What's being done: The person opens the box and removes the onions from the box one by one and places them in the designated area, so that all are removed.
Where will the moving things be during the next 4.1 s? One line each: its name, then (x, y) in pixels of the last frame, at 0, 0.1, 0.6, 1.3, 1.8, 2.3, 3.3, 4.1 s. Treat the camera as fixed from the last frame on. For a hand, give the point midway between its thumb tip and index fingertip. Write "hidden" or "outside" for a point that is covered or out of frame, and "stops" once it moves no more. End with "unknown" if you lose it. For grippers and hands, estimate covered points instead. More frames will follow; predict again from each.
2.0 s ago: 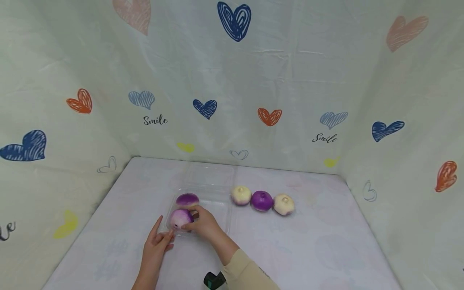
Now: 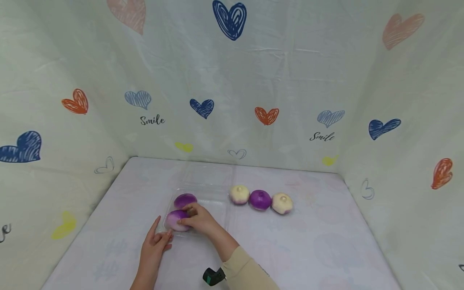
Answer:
purple onion with pale lilac side: (178, 221) (180, 221) (190, 219) (213, 212) (235, 204) (262, 199) (300, 201) (308, 205)
right hand: (177, 219) (178, 219) (189, 218) (214, 210) (237, 204) (263, 200) (303, 204) (310, 207)

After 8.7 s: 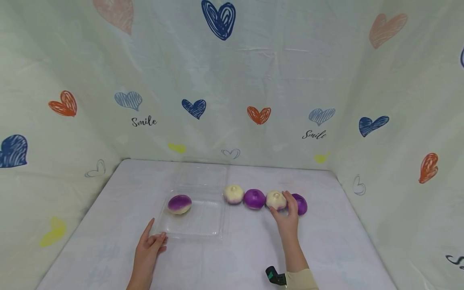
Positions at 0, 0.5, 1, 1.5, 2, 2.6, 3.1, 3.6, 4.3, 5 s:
right hand: (275, 202) (242, 204) (221, 206) (202, 210) (186, 210) (176, 209) (170, 208) (171, 209) (176, 205) (181, 202)

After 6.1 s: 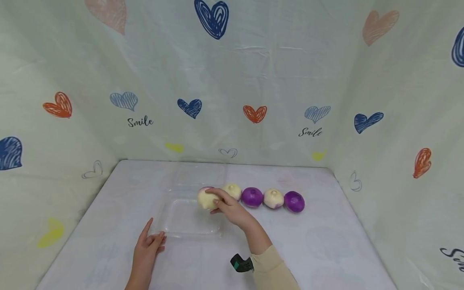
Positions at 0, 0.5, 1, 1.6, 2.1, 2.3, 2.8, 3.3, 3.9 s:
half white, half purple onion: (209, 199) (224, 197) (238, 199) (259, 200) (272, 203) (280, 205) (294, 208) (305, 208) (316, 207)
right hand: (206, 198) (223, 197) (239, 198) (257, 205) (270, 209) (278, 209) (297, 206) (309, 205) (320, 204)

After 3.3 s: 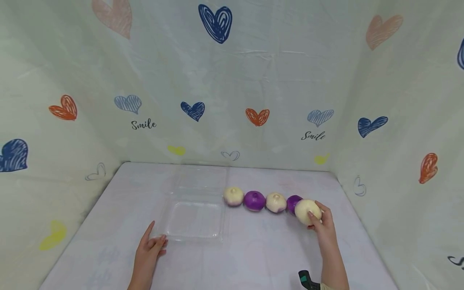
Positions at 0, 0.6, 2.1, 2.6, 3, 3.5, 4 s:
half white, half purple onion: (308, 212) (319, 212) (321, 208) (323, 207) (322, 208) stops
right hand: (311, 209) (324, 208) (326, 204) (331, 204) (330, 205) stops

